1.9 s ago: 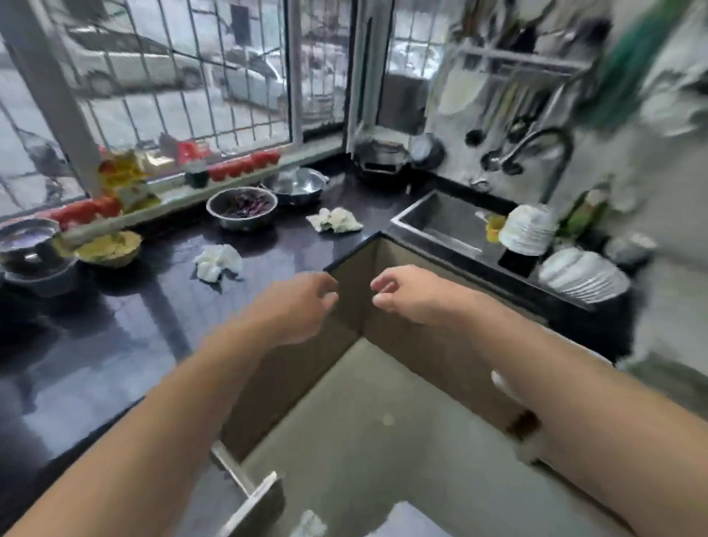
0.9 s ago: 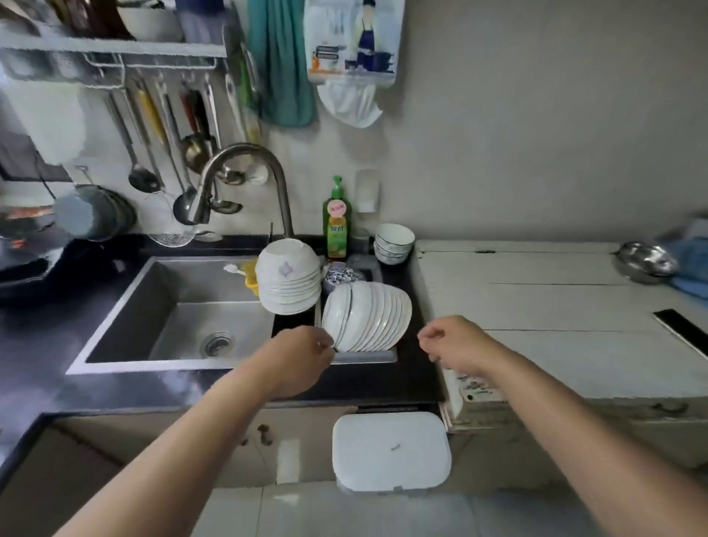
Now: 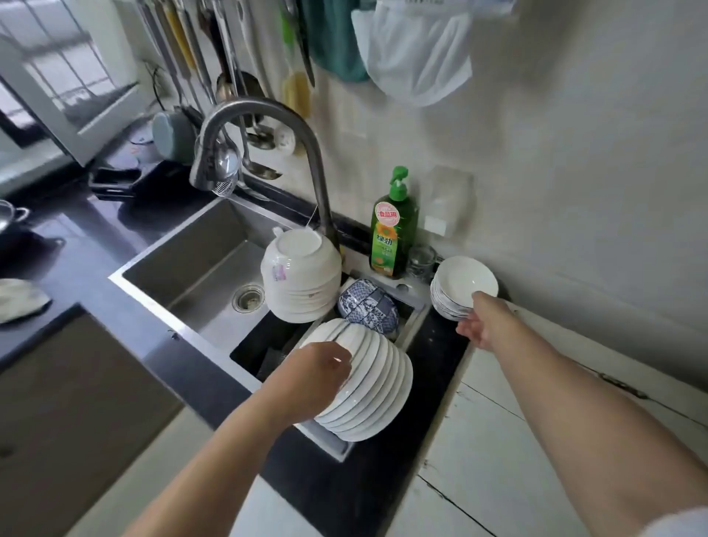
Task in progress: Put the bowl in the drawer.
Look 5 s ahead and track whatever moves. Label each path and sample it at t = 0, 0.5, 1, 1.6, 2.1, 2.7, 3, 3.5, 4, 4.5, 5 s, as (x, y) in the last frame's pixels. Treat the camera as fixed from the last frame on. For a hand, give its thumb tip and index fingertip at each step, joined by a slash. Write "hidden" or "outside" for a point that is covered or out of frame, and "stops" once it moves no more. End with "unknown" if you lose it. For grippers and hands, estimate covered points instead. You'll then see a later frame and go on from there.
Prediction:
white bowl with gold and blue pattern: (466, 282) (465, 283) (334, 400) (302, 407) (288, 406) (186, 464) outside outside hidden hidden hidden
white bowl with blue flowers and gold rim: (456, 301) (456, 301) (456, 301) (456, 301) (461, 283) (337, 392) (122, 504) outside outside hidden outside
left hand: (347, 359)/(354, 358) (353, 376)/(363, 375) (319, 400)/(320, 393) (291, 412)/(291, 397) (279, 413)/(279, 397) (170, 492)/(178, 463) outside outside unknown
right hand: (472, 299)/(467, 311) (477, 316)/(470, 318) (370, 415)/(373, 457) (446, 311)/(455, 314) (462, 310)/(459, 303) (329, 440)/(340, 402) outside/(134, 513) outside outside unknown

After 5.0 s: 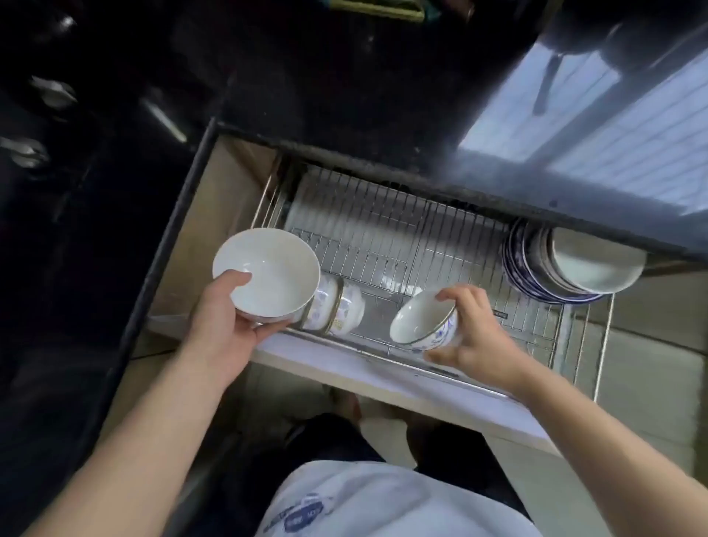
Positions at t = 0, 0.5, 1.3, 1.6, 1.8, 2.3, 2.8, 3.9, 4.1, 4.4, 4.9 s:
white bowl with gold and blue pattern: (267, 275) (283, 273) (280, 272) (281, 273) (284, 274) (388, 285) (430, 334) (394, 320) stops
white bowl with blue flowers and gold rim: (425, 321) (382, 315) (371, 316) (369, 313) (367, 315) (372, 311) stops
left hand: (254, 274)/(250, 262) (275, 273)/(275, 266) (274, 272)/(274, 267) (275, 273)/(275, 267) (278, 274)/(278, 267) (372, 265)/(376, 280) (319, 289)/(330, 267) (326, 296)/(337, 274) (327, 284)/(337, 270) (317, 302)/(328, 273) (326, 290)/(336, 261)
right hand: (423, 358)/(433, 299) (382, 340)/(380, 278) (382, 298)/(376, 293) (371, 284)/(370, 286) (372, 294)/(369, 285) (401, 309)/(399, 267) (416, 360)/(443, 305) (375, 340)/(399, 290) (389, 348)/(403, 295) (389, 342)/(398, 290) (387, 350)/(396, 298)

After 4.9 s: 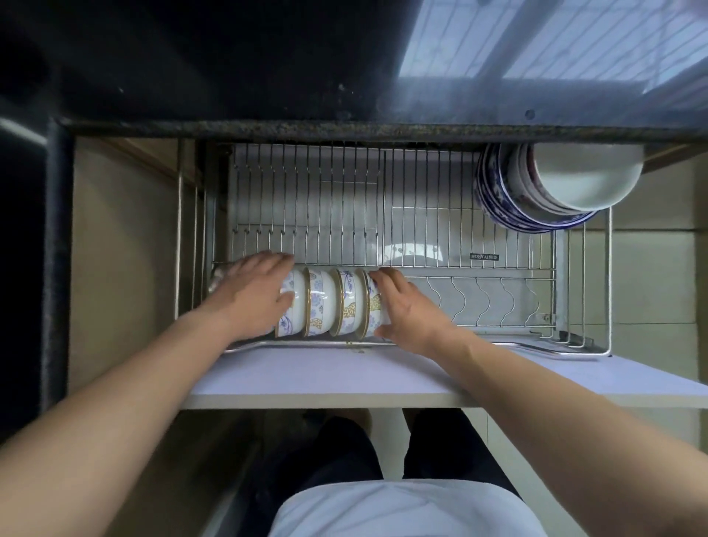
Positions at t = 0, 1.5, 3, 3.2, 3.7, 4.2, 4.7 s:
right hand: (379, 333)/(374, 272) outside outside outside outside outside outside

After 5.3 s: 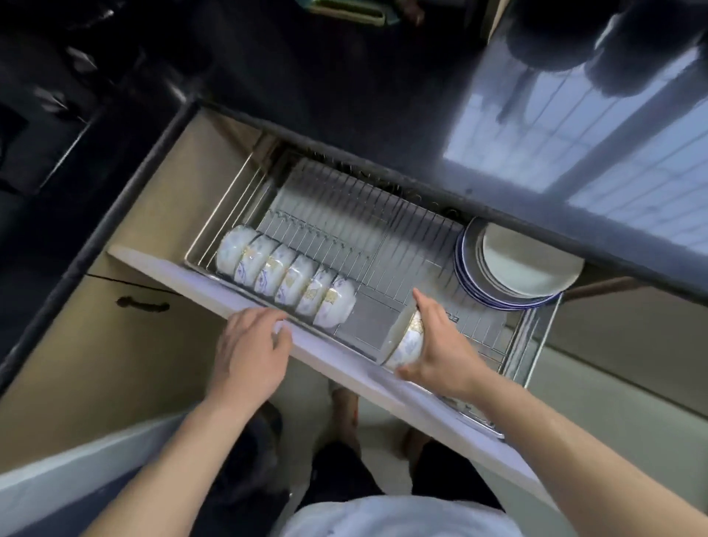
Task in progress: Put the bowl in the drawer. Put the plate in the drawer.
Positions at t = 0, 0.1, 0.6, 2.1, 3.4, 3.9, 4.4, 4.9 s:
white bowl with gold pattern: (404, 338) (380, 320) (334, 297) (339, 343) hidden hidden hidden hidden
left hand: (283, 325)/(284, 316) (283, 313)/(280, 303) (269, 310)/(269, 314) (409, 298)/(415, 303) unknown
right hand: (389, 371)/(413, 284) (374, 359)/(398, 282) (338, 331)/(353, 275) (512, 381)/(527, 362) unknown

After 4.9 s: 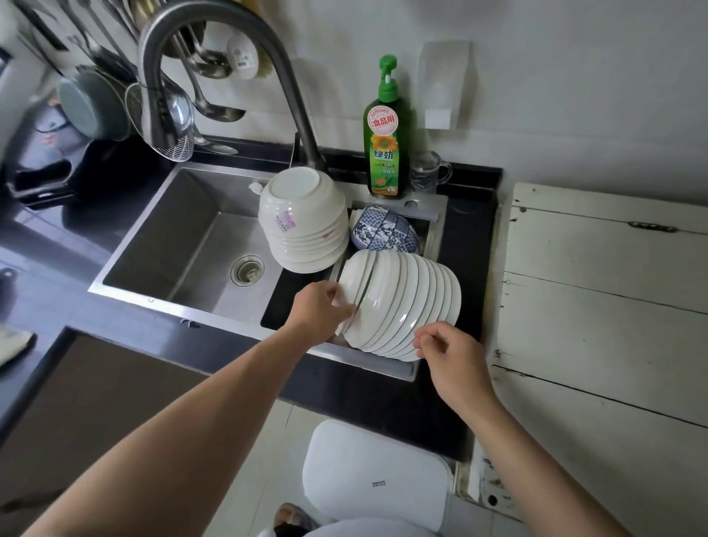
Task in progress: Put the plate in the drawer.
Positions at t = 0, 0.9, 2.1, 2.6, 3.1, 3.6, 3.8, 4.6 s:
small white plate: (353, 286) (351, 278) (220, 368) (226, 392) (239, 379) (248, 366) (231, 374) outside
white deep plate: (377, 299) (377, 299) (377, 299) (356, 302) (363, 298) (349, 249) (349, 252) outside
left hand: (349, 307)/(338, 312) (361, 281)/(339, 290) (195, 377)/(203, 375) (196, 399)/(207, 399) (205, 389)/(218, 387) (203, 396)/(220, 389) (184, 421)/(198, 403) outside
right hand: (426, 336)/(414, 339) (367, 303)/(366, 271) (333, 318)/(331, 296) (358, 337)/(343, 291) (372, 340)/(355, 295) (347, 279)/(364, 247) (402, 253)/(374, 246) outside

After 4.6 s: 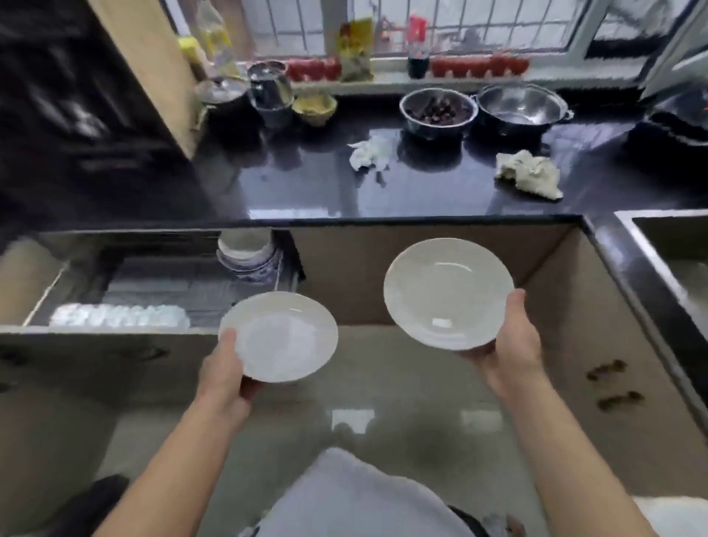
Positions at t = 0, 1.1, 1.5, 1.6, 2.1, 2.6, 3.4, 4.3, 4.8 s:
small white plate: (279, 337) outside (47, 280) (46, 282) (41, 285) (45, 284) (58, 280) (107, 262) (121, 272)
white deep plate: (449, 293) (132, 267) (162, 277) (161, 275) (159, 273) (157, 271) (127, 279) stops
left hand: (235, 327)/(248, 326) outside (26, 281)/(31, 283) (27, 284)/(31, 284) (25, 289)/(28, 290) (31, 288)/(31, 287) (39, 283)/(46, 286) (45, 294)/(46, 291) (45, 295)/(48, 291)
right hand: (508, 287)/(473, 293) (120, 235)/(124, 252) (139, 259)/(144, 268) (138, 262)/(145, 269) (135, 260)/(147, 269) (131, 254)/(151, 267) (56, 259)/(76, 274) (106, 259)/(106, 260) (115, 258)/(123, 260)

